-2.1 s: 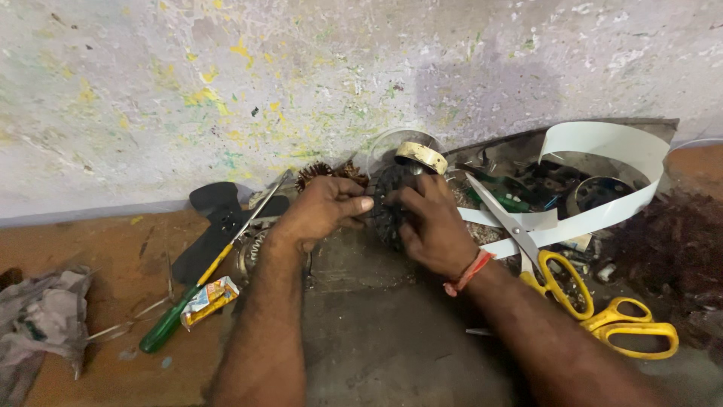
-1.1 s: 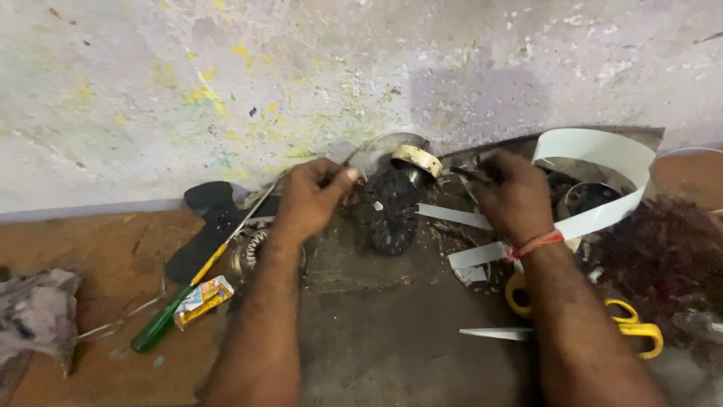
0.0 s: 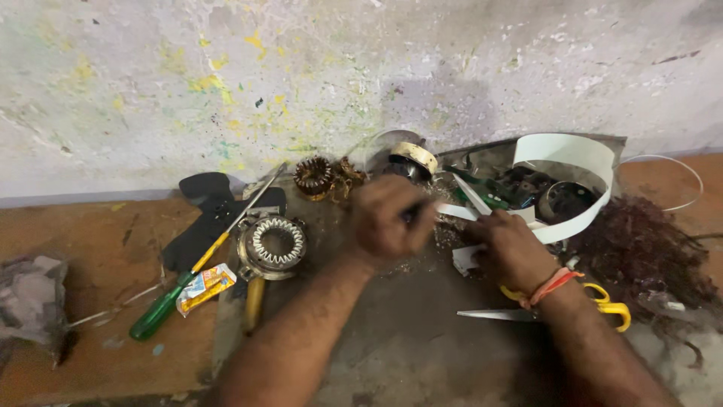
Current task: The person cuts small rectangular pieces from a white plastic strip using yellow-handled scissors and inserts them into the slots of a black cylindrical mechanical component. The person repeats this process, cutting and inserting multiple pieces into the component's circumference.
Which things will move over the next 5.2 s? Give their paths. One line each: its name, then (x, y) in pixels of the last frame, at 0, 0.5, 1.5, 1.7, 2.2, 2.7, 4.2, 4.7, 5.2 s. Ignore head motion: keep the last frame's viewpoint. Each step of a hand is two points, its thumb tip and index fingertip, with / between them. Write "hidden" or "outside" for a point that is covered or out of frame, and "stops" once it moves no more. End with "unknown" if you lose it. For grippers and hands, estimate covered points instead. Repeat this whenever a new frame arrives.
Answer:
large yellow-handled scissors: (495, 230) (507, 239) (542, 230) (576, 226) (576, 226) (588, 230) (541, 258) (562, 192) outside
narrow white plastic strip: (458, 211) (458, 211) (458, 211) (458, 211) (541, 223) (558, 190) (509, 172) (493, 204) (623, 187)
left hand: (439, 200)/(427, 203) (471, 260)/(475, 231) (463, 237)/(458, 228) (484, 260)/(487, 238) (533, 272)/(533, 228) (523, 201)/(522, 173) (444, 173)/(440, 152) (506, 234)/(529, 189) (495, 257)/(499, 228)
right hand: (477, 258)/(462, 234) (515, 233)/(523, 222) (569, 277)/(567, 225) (564, 267)/(580, 225) (563, 263)/(582, 227) (575, 262)/(588, 231) (552, 335)/(533, 253) (526, 241)/(578, 196) (609, 185)/(675, 148)

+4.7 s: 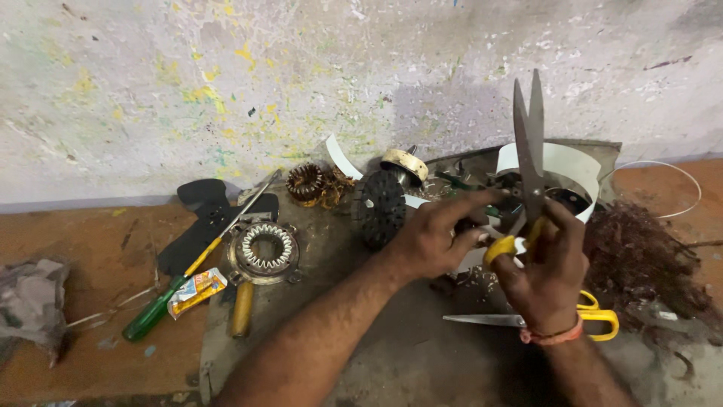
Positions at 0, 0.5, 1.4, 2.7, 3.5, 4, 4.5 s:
large yellow-handled scissors: (533, 194) (696, 139) (668, 144) (457, 253) (450, 249) stops
narrow white plastic strip: (420, 203) (554, 189) (502, 125) (523, 164) (520, 161) stops
left hand: (481, 235)/(500, 192) (472, 259)/(479, 230) (386, 179)/(390, 163) (424, 170)/(420, 161) stops
right hand: (500, 242)/(548, 198) (583, 187)/(644, 150) (579, 232)/(614, 193) (478, 325)/(462, 257) (469, 322)/(458, 259) stops

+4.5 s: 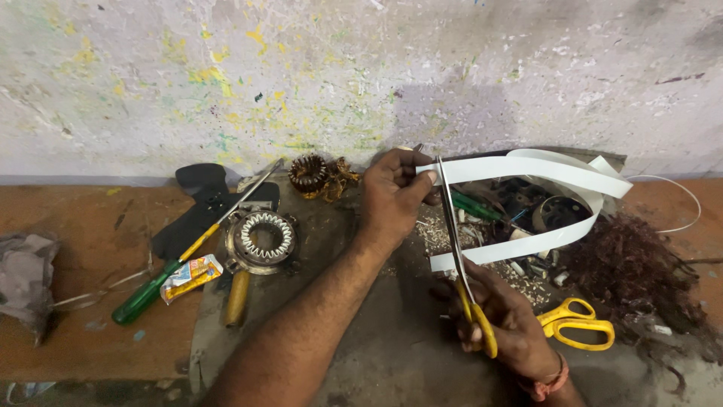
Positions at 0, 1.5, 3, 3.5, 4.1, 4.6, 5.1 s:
large yellow-handled scissors: (456, 254) (524, 222) (529, 235) stops
narrow white plastic strip: (529, 167) (491, 239) stops
small white plastic piece: hidden (454, 204) (416, 314) stops
left hand: (432, 173)/(430, 165) (450, 203)/(453, 192) (407, 306)/(407, 283) (409, 309)/(407, 271) (407, 306)/(409, 288) (407, 309)/(413, 289) (405, 310)/(414, 293)
right hand: (469, 327)/(461, 264) (532, 256)/(534, 236) (423, 316)/(418, 299) (426, 311)/(415, 294) (421, 315)/(420, 306) (422, 314)/(418, 306) (433, 320)/(421, 311)

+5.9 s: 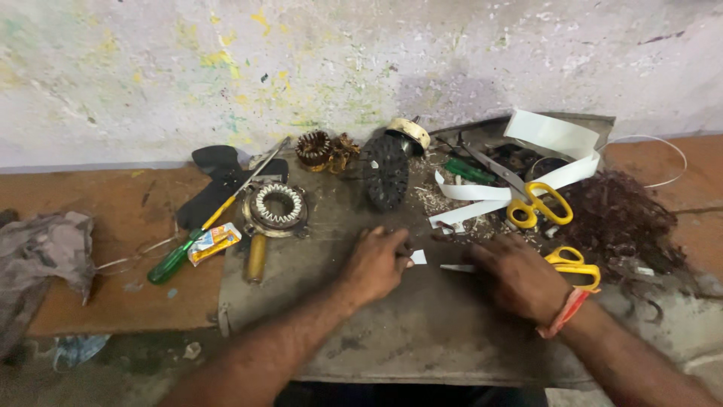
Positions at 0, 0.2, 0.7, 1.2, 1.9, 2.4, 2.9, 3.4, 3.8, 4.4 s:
smaller yellow-handled scissors: (542, 269) (549, 271) (522, 279) (510, 265) (509, 266) (511, 268) (504, 273) (507, 273) (509, 275) (515, 269)
left hand: (407, 262)/(405, 242) (415, 263)/(411, 225) (427, 265)/(418, 205) (419, 267)/(419, 209) (419, 267)/(418, 209) (420, 266)/(412, 207) (410, 260)/(401, 199) (402, 257)/(423, 213) (401, 259)/(421, 215) (414, 253)/(422, 225)
right hand: (495, 281)/(468, 243) (489, 262)/(477, 237) (444, 256)/(442, 240) (435, 251)/(438, 245) (435, 249)/(439, 240) (438, 240)/(442, 232) (438, 262)/(429, 244) (446, 267)/(428, 247) (448, 274)/(435, 260) (452, 282)/(434, 263)

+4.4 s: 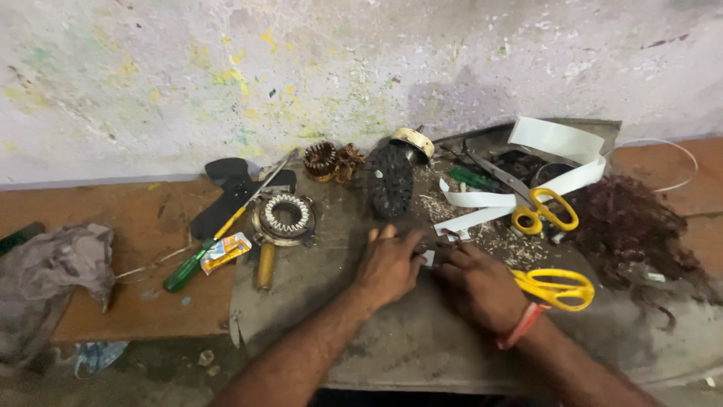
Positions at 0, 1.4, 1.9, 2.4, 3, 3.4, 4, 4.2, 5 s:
smaller yellow-handled scissors: (517, 277) (519, 246) stops
small white plastic piece: (427, 258) (354, 136) (391, 148) (408, 160) (408, 165) (407, 166) (405, 166) (405, 166) (363, 144)
black slotted cylindrical stator: (390, 181) (399, 178) (405, 185) (402, 190) (404, 195) (403, 196) (401, 196) (401, 197) (385, 191)
left hand: (417, 261)/(424, 235) (359, 146)/(352, 142) (388, 153)/(385, 130) (403, 159)/(396, 148) (407, 167)/(394, 173) (407, 169)/(395, 174) (404, 163)/(394, 165) (404, 164)/(393, 166) (361, 140)/(357, 144)
right hand: (454, 290)/(436, 271) (416, 184)/(416, 180) (420, 193)/(421, 190) (419, 196)/(420, 189) (418, 201)/(418, 191) (418, 199)/(417, 191) (415, 200)/(417, 191) (415, 200)/(417, 191) (394, 184)/(394, 174)

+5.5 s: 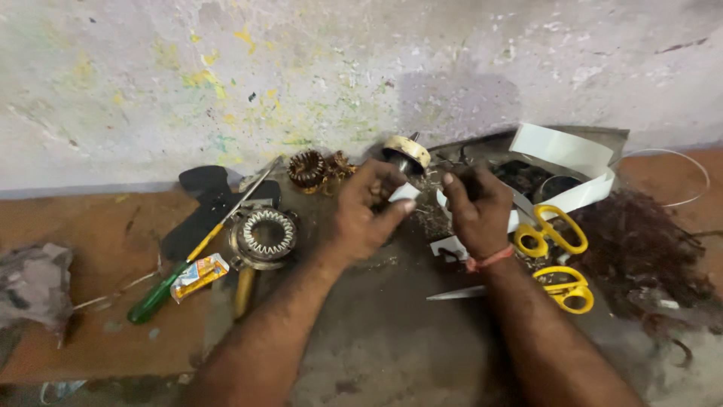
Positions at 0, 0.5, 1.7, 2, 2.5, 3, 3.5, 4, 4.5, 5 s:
smaller yellow-handled scissors: (531, 289) (536, 291) (526, 296) (525, 296) (524, 297) (527, 296) (531, 299) (528, 293) (556, 306) (548, 304)
small white plastic piece: (404, 193) (448, 314) (441, 308) (441, 311) (442, 313) (443, 313) (442, 317) (443, 316) (445, 302) (444, 307)
left hand: (410, 201)/(402, 181) (438, 311)/(439, 303) (433, 303)/(427, 259) (435, 304)/(435, 283) (432, 307)/(437, 288) (432, 308)/(441, 281) (426, 315)/(440, 303) (437, 325)/(433, 309) (454, 312)/(436, 278) (436, 327)/(429, 279)
right hand: (445, 175)/(448, 180) (493, 294)/(503, 277) (451, 308)/(451, 292) (453, 312)/(441, 290) (450, 314)/(444, 302) (455, 314)/(447, 306) (471, 335)/(457, 322) (501, 303)/(479, 272) (502, 286)/(495, 273) (461, 294)/(458, 285)

